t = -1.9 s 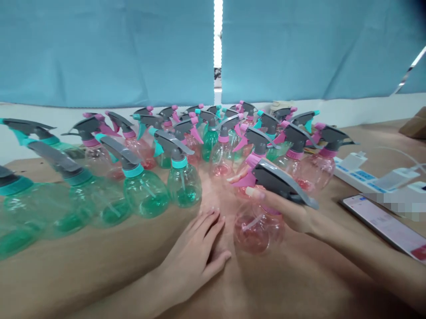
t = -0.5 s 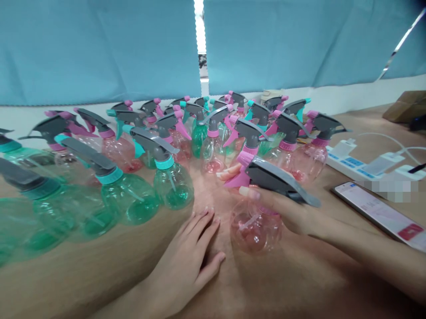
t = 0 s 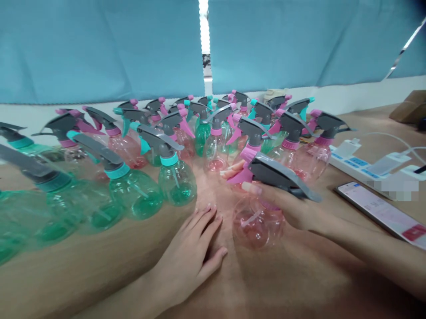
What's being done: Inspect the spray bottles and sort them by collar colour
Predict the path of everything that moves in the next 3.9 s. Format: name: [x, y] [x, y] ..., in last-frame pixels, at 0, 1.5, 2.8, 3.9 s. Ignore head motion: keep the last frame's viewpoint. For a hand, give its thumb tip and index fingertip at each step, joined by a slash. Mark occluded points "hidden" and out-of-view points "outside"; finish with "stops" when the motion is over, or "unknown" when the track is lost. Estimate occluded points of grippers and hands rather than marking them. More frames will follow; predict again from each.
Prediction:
pink spray bottle with pink collar: [260, 211] [263, 223] [260, 228] [262, 231]
right hand: [244, 187]/[259, 196] [245, 201]/[268, 209] [236, 209]/[222, 192] [247, 216]/[251, 217]

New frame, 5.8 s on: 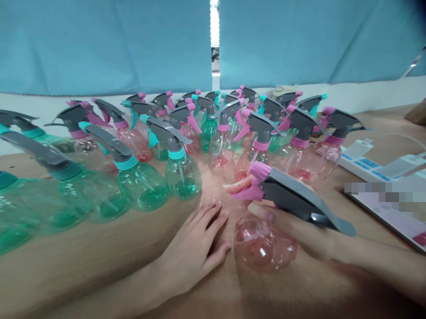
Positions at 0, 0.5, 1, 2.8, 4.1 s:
right hand: [248, 217]/[277, 236] [251, 215]/[253, 219] unknown

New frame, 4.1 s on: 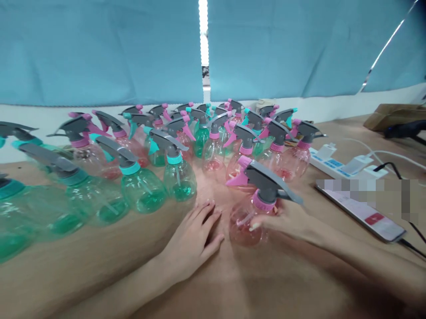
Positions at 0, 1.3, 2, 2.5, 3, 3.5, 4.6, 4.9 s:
pink spray bottle with pink collar: [242, 159] [242, 159] [242, 159] [243, 162] [273, 198] [336, 234] [269, 188] [267, 188]
left hand: [222, 234]/[221, 212] [202, 252]/[207, 226] [202, 248]/[209, 224] [210, 249]/[218, 231] [264, 235]/[247, 190] unknown

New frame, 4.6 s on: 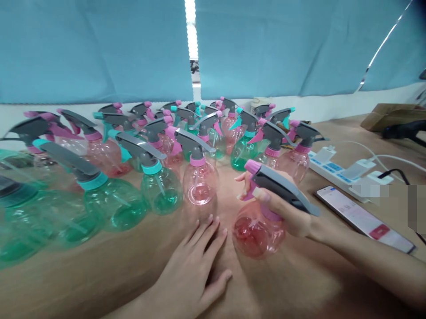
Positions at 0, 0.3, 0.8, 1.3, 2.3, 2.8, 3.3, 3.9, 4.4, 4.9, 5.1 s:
left hand: [227, 270]/[228, 231] [224, 269]/[226, 232] [221, 262]/[221, 227] stops
right hand: [251, 194]/[259, 203] [252, 193]/[249, 199] [248, 194]/[237, 181] [248, 197]/[236, 183] [243, 194]/[240, 194] [246, 193]/[254, 202] [244, 192]/[257, 198] [244, 197]/[233, 171] [242, 197]/[232, 176] [242, 197]/[241, 195] [245, 198]/[246, 200]

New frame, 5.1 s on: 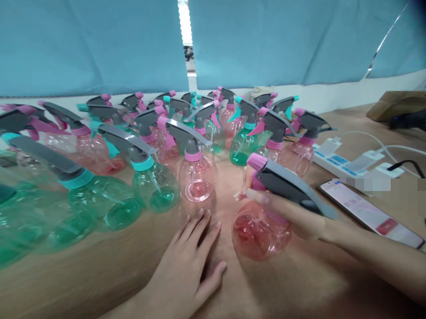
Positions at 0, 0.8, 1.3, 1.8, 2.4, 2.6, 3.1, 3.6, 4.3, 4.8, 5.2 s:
right hand: [244, 197]/[246, 198] [248, 195]/[237, 181] [247, 196]/[242, 189] [247, 193]/[236, 177] unknown

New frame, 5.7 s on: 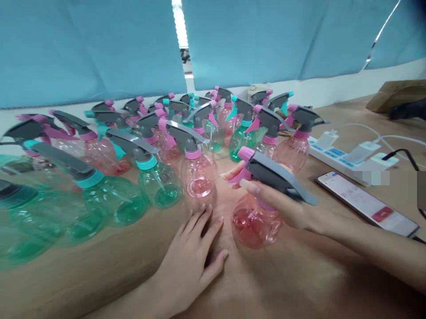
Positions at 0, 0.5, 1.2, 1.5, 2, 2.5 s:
pink spray bottle with pink collar: [260, 211] [263, 212] [254, 183] [236, 164] [230, 157] [230, 156]
left hand: [222, 250]/[223, 220] [223, 245]/[222, 218] [227, 230]/[225, 210] [225, 230]/[224, 210] [226, 231]/[224, 209] [223, 228]/[223, 208]
right hand: [242, 185]/[244, 184] [242, 208]/[258, 202] [249, 189]/[256, 175] [231, 167]/[238, 154] [227, 163]/[231, 142] [285, 155]/[283, 145]

